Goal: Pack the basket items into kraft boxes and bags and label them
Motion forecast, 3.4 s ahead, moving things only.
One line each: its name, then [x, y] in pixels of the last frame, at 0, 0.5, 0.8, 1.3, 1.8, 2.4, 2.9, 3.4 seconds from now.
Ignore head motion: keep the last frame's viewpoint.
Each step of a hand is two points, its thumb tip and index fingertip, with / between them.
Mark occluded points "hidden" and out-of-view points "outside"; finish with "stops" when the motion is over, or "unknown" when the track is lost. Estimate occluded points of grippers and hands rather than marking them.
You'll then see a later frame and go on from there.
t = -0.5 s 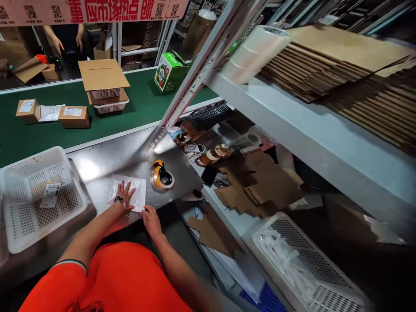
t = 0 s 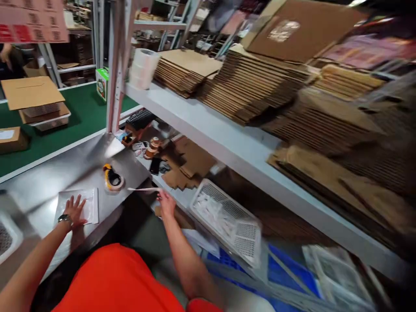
white plastic mailer bag: [78, 206] [78, 206] [78, 206] [78, 206] [80, 208] [78, 209] [70, 211] [71, 211]
left hand: [86, 222]/[85, 201] [84, 222]/[80, 202] [86, 223]/[83, 200] [91, 228]/[87, 199] [94, 224]/[90, 198] outside unknown

